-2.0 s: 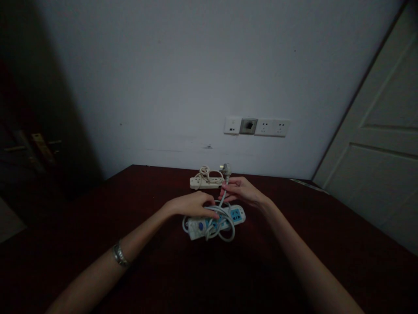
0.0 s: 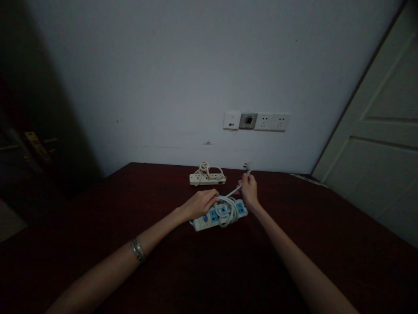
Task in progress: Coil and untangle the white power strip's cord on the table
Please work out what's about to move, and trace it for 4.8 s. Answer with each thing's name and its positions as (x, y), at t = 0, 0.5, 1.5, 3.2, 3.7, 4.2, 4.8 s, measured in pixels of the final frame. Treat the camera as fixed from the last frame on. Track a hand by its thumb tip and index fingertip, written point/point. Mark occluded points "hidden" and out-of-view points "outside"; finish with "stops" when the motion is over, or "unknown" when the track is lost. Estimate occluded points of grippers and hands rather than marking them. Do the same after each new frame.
white power strip with blue sockets and cord: (221, 215) (223, 217) (224, 225) (202, 191) (201, 199) (199, 200) (196, 198)
left hand: (219, 200)/(219, 201) (220, 207)/(222, 205) (218, 213)/(219, 214) (194, 200)/(196, 185) (193, 207)/(195, 188) (185, 205)/(195, 181) (239, 216)/(240, 206)
right hand: (242, 174)/(242, 179) (252, 179)/(251, 182) (316, 188)/(317, 188) unknown

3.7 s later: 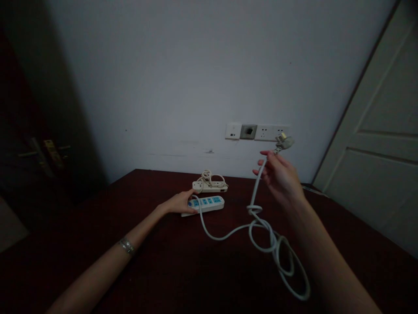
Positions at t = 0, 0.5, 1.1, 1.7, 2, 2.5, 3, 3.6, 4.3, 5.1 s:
left hand: (196, 213)/(198, 195) (189, 211)/(199, 189) (241, 220)/(242, 212) (211, 187)/(217, 184) (208, 176)/(214, 166) (210, 181)/(212, 179) (218, 175)/(215, 173) (217, 185)/(222, 171) (220, 185)/(219, 173) (223, 191)/(225, 177)
right hand: (268, 152)/(262, 153) (266, 153)/(260, 157) (261, 156)/(260, 159) (258, 156)/(256, 151) (254, 160)/(252, 157) (242, 179)/(239, 181) (245, 176)/(240, 177) (243, 181)/(237, 181) (245, 178)/(241, 180) (236, 185)/(230, 184)

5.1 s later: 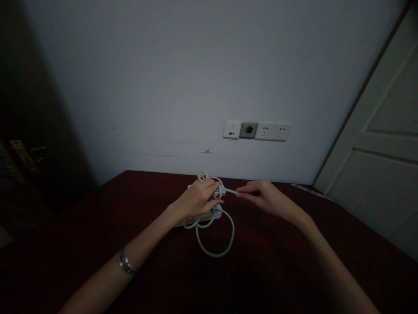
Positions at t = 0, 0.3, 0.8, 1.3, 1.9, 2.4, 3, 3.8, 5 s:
left hand: (222, 203)/(225, 185) (227, 209)/(229, 194) (213, 182)/(214, 174) (207, 175)/(208, 165) (210, 189)/(213, 175) (225, 211)/(229, 198) (217, 208)/(227, 197) (214, 191)/(216, 172) (223, 194)/(218, 195)
right hand: (238, 195)/(230, 193) (228, 198)/(223, 201) (238, 198)/(232, 196) (234, 197)/(228, 203) (243, 184)/(238, 182) (228, 202)/(224, 198) (226, 204)/(217, 184) (228, 189)/(224, 186) (225, 194)/(226, 186)

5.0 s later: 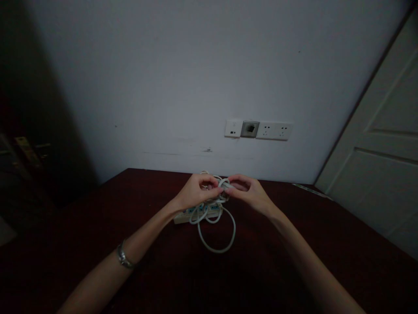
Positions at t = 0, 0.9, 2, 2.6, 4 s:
white power strip with blue sockets and cord: (199, 214) (198, 215) (197, 215) (198, 214) (201, 223)
left hand: (223, 191)/(218, 192) (223, 195)/(218, 195) (216, 184)/(220, 181) (211, 190)/(214, 192) (239, 205)/(245, 220)
right hand: (226, 191)/(227, 183) (223, 202)/(230, 189) (227, 192)/(229, 187) (229, 191)/(232, 190) (253, 170)/(255, 174)

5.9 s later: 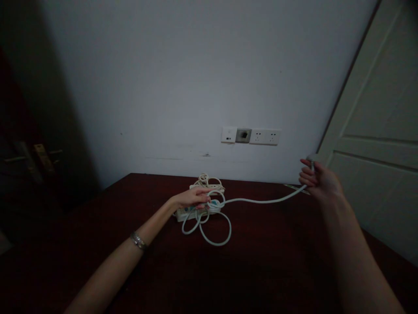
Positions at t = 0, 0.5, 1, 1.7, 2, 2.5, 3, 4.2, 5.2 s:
left hand: (210, 201)/(219, 192) (215, 193)/(221, 192) (218, 196)/(224, 196) (221, 206)/(228, 197) (220, 200)/(227, 194) (214, 187)/(220, 182) (213, 187)/(218, 184) (216, 206)/(231, 198) (222, 214)/(240, 208)
right hand: (309, 162)/(303, 162) (252, 187)/(252, 195) (229, 211)/(239, 216) (226, 205)/(229, 200) (222, 205)/(216, 200) (231, 189)/(224, 193) (223, 199)/(223, 199) (267, 187)/(267, 188) (271, 187)/(273, 189)

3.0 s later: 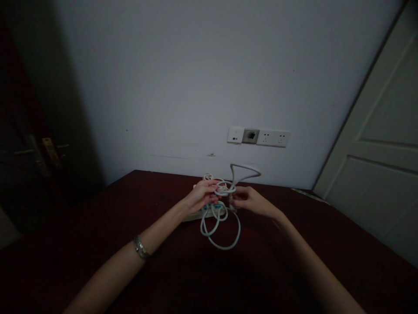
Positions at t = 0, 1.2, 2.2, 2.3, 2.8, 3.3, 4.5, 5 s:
left hand: (220, 189)/(225, 186) (223, 209)/(239, 201) (230, 218)/(249, 212) (225, 215)/(244, 205) (232, 204)/(235, 209) (222, 207)/(224, 202) (214, 203)/(205, 212) (203, 208)/(207, 210)
right hand: (230, 202)/(229, 201) (275, 191)/(275, 192) (280, 191)/(281, 193) (283, 188)/(285, 191) (280, 184)/(280, 185) (286, 183)/(285, 183) unknown

